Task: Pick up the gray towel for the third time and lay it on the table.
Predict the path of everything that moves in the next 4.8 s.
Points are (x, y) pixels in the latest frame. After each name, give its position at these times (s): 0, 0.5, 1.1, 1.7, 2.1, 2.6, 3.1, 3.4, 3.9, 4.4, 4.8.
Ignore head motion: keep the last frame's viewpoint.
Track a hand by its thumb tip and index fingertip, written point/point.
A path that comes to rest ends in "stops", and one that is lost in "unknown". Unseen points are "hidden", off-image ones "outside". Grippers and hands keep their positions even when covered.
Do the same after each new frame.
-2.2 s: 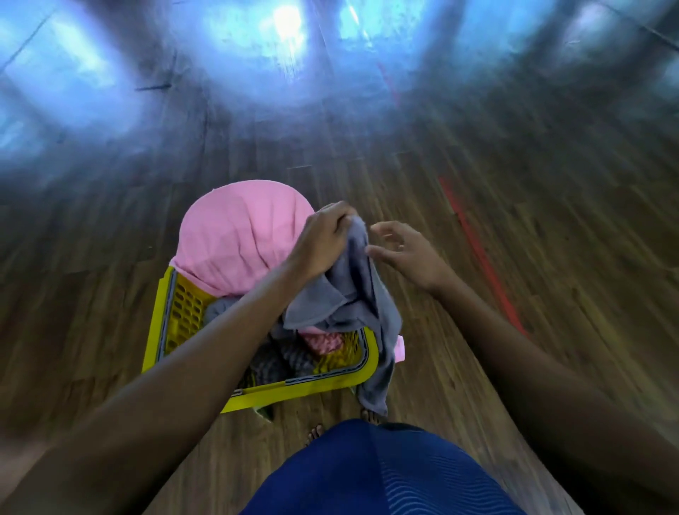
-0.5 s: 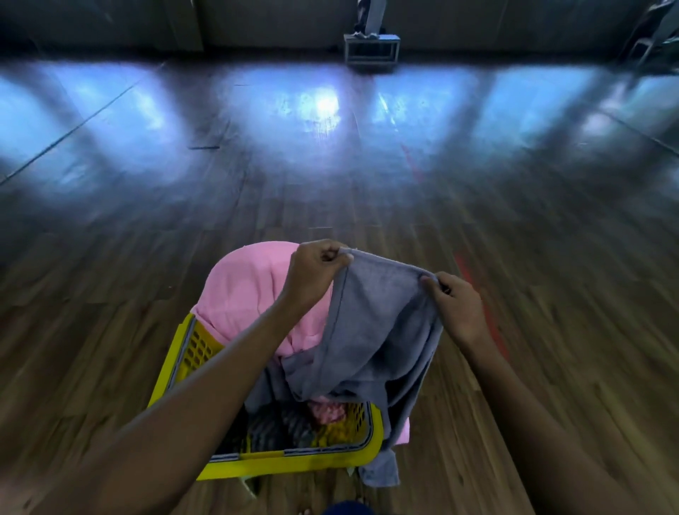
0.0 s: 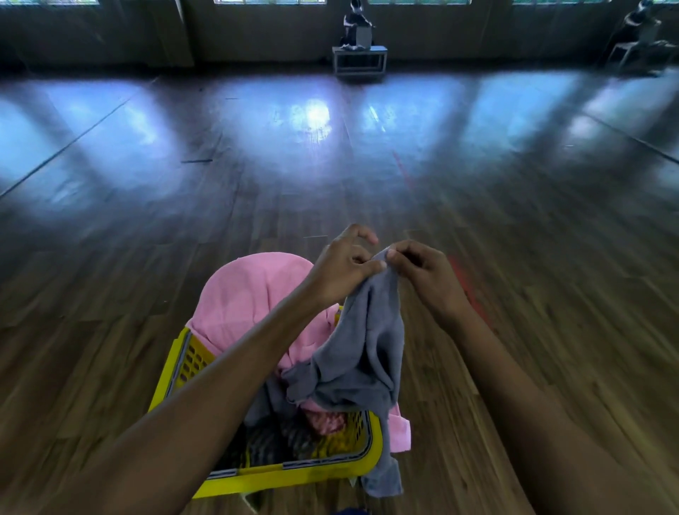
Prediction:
gray towel: (363, 350) (371, 350) (372, 352) (376, 348) (380, 344) (386, 335) (408, 337) (431, 360) outside hidden hidden
left hand: (382, 265)/(374, 248) (372, 268)/(366, 282) (370, 273)/(368, 288) (367, 271)/(356, 287) (367, 275)/(357, 287) (358, 282)/(348, 297) (400, 269)/(388, 281) (408, 283)/(388, 296) outside unknown
right hand: (393, 252)/(383, 258) (377, 272)/(376, 273) (374, 276)/(369, 275) (379, 276)/(376, 266) (392, 269)/(388, 264) (426, 249)/(429, 263) (424, 265)/(425, 272) (497, 287)/(500, 300) outside unknown

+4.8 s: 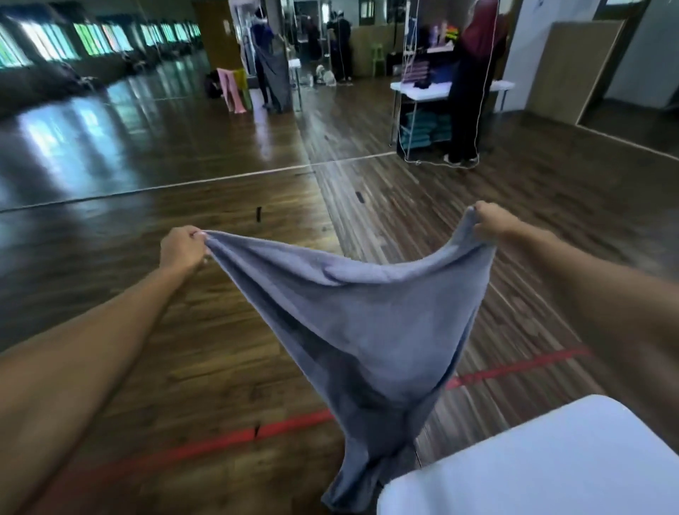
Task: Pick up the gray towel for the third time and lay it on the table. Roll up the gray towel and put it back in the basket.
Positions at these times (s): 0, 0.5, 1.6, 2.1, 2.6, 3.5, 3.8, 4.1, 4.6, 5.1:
gray towel: (377, 345) (377, 338) outside outside outside outside hidden hidden hidden hidden
left hand: (199, 235)/(208, 243) (225, 264)/(227, 265) outside outside outside unknown
right hand: (470, 230)/(475, 223) (572, 249)/(562, 243) outside outside outside unknown

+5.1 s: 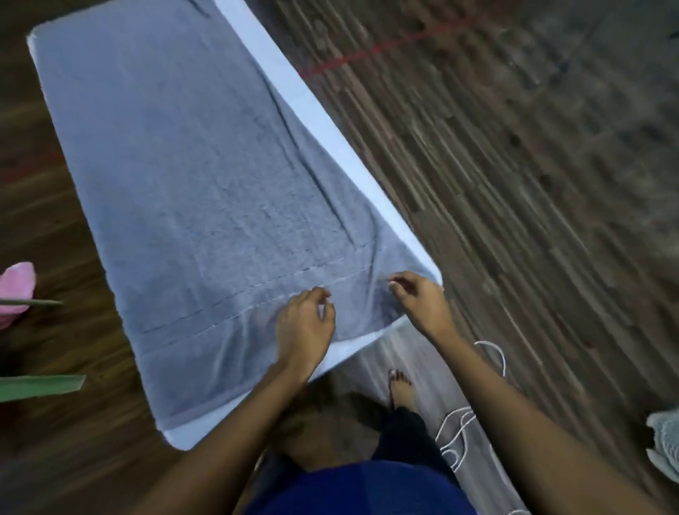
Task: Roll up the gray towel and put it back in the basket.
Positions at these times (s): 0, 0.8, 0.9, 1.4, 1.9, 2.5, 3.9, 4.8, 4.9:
gray towel: (196, 170) (196, 170) (196, 170) (196, 170) (229, 141) (240, 130) (250, 130) (248, 119) (249, 126)
left hand: (326, 304)/(328, 294) (401, 252)/(400, 255) (413, 255)/(404, 256) (431, 264)/(411, 268) (434, 269)/(419, 257) (425, 265)/(424, 263) (426, 203)/(419, 200) (383, 124)/(384, 121) (386, 125)/(387, 123)
right hand: (392, 286)/(388, 283) (415, 237)/(408, 243) (419, 229)/(411, 234) (418, 225)/(400, 238) (417, 235)/(402, 246) (423, 241)/(400, 248) (401, 170)/(395, 177) (356, 105)/(349, 114) (343, 94)/(337, 101)

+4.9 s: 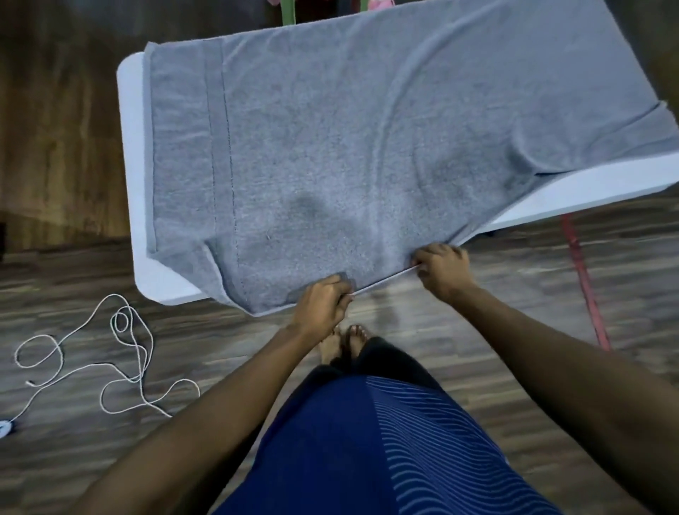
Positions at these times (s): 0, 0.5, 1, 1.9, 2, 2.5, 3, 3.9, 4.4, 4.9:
gray towel: (377, 143) (399, 148) (445, 122) (431, 135) (431, 131) (445, 136) (447, 139) (407, 137) (407, 137) (391, 143)
left hand: (343, 299)/(345, 301) (433, 286)/(435, 264) (435, 286)/(432, 283) (518, 252)/(526, 241) (523, 250)/(523, 243) (517, 253)/(522, 245) (510, 261)/(516, 253) (311, 294)/(314, 285) (191, 283)/(199, 276) (188, 256)/(186, 212)
right hand: (422, 273)/(416, 265) (455, 275)/(449, 270) (525, 243)/(510, 226) (571, 237)/(564, 226) (592, 223)/(585, 211) (645, 238)/(636, 230) (647, 245)/(641, 247) (380, 249)/(370, 254) (258, 244)/(255, 240) (240, 275)/(247, 255)

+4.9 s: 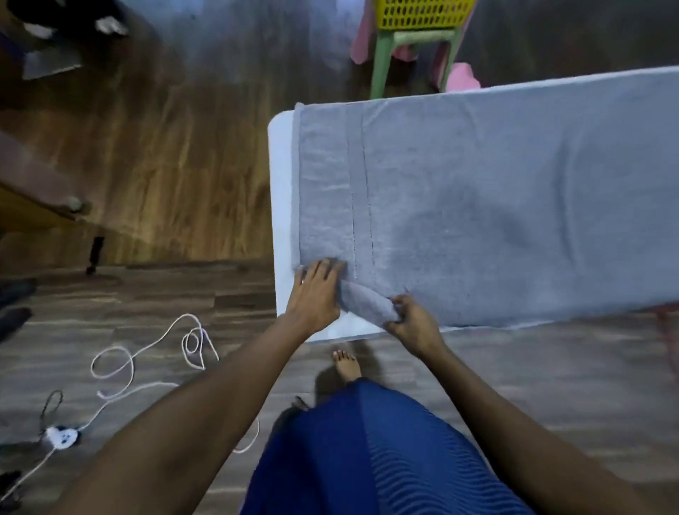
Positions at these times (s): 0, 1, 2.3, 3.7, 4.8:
gray towel: (520, 207) (498, 203) (498, 203) (518, 192) (536, 169)
left hand: (338, 302)/(340, 260) (243, 281)/(253, 286) outside outside (674, 46)/(672, 51)
right hand: (387, 326)/(390, 306) (279, 309)/(281, 311) (377, 3)/(376, 2) (552, 78)/(556, 89) (536, 63)/(541, 70)

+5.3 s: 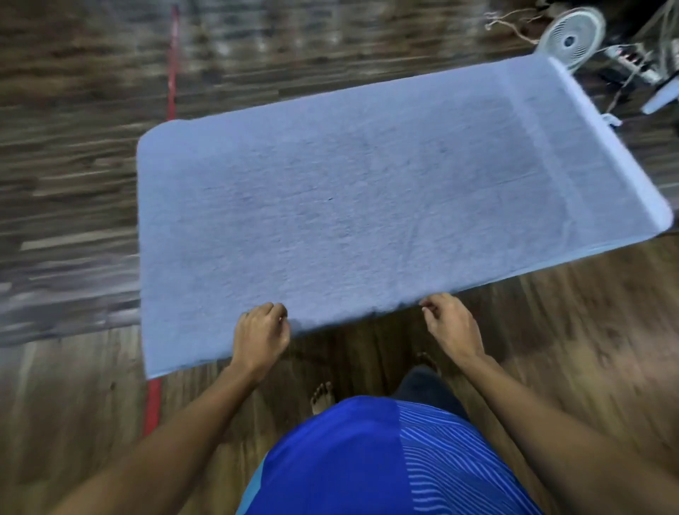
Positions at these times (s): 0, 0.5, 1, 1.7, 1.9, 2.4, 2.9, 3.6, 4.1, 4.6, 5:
gray towel: (387, 202) (387, 202) (388, 185) (394, 196) (394, 196) (394, 196) (394, 196) (394, 196) (395, 191) (403, 190) (403, 186)
left hand: (284, 324)/(280, 327) (481, 264)/(472, 269) (492, 278)/(497, 270) (514, 276)/(503, 274) (525, 261)/(517, 260) (621, 172)/(606, 175) (656, 158)/(644, 159) (659, 204)/(650, 207) (650, 194)/(637, 194) (650, 194)/(645, 191) (660, 198)/(646, 191)
right hand: (426, 312)/(423, 307) (581, 259)/(571, 246) (611, 244)/(601, 242) (604, 272)/(597, 264) (611, 255)/(607, 252) (666, 174)/(657, 170) outside/(670, 123) (586, 90)/(568, 94) (550, 76)/(544, 79) (560, 66)/(549, 76) (564, 70)/(554, 72)

